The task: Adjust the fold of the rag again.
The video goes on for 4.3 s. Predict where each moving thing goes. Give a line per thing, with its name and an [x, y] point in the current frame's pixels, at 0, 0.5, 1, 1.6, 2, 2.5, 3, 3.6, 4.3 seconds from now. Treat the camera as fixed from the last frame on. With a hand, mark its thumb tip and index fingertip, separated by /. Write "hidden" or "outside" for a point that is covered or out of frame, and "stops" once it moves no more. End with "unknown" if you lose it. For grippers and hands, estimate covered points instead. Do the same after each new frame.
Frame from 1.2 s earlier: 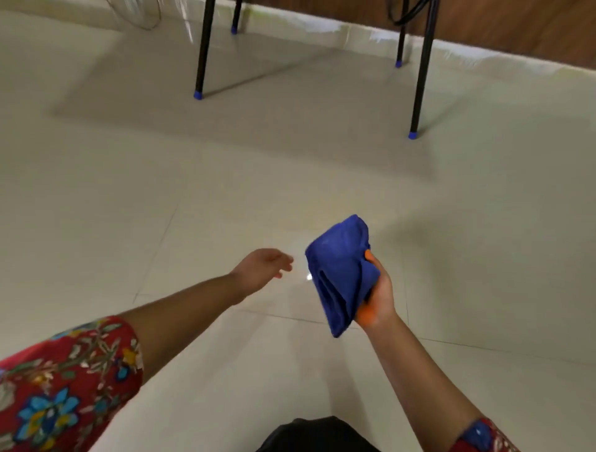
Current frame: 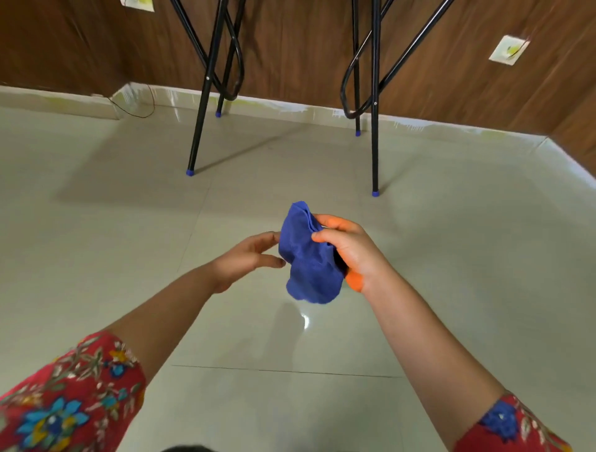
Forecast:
left hand: [284, 267]/[295, 244] outside unknown
right hand: [314, 239]/[298, 220] outside/[409, 55] unknown

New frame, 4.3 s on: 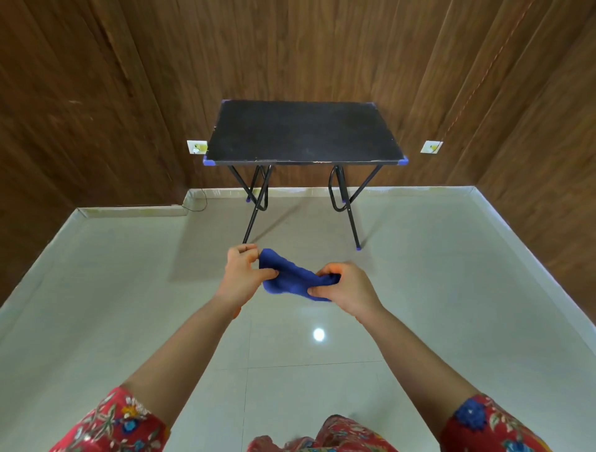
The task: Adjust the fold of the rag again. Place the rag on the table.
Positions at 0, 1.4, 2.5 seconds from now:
blue rag: [295, 279] [279, 157] [282, 138]
left hand: [275, 270]/[270, 260] [275, 149]/[279, 135] [255, 123]/[257, 125]
right hand: [310, 292]/[314, 280] [287, 162]/[283, 158] [288, 139]/[288, 140]

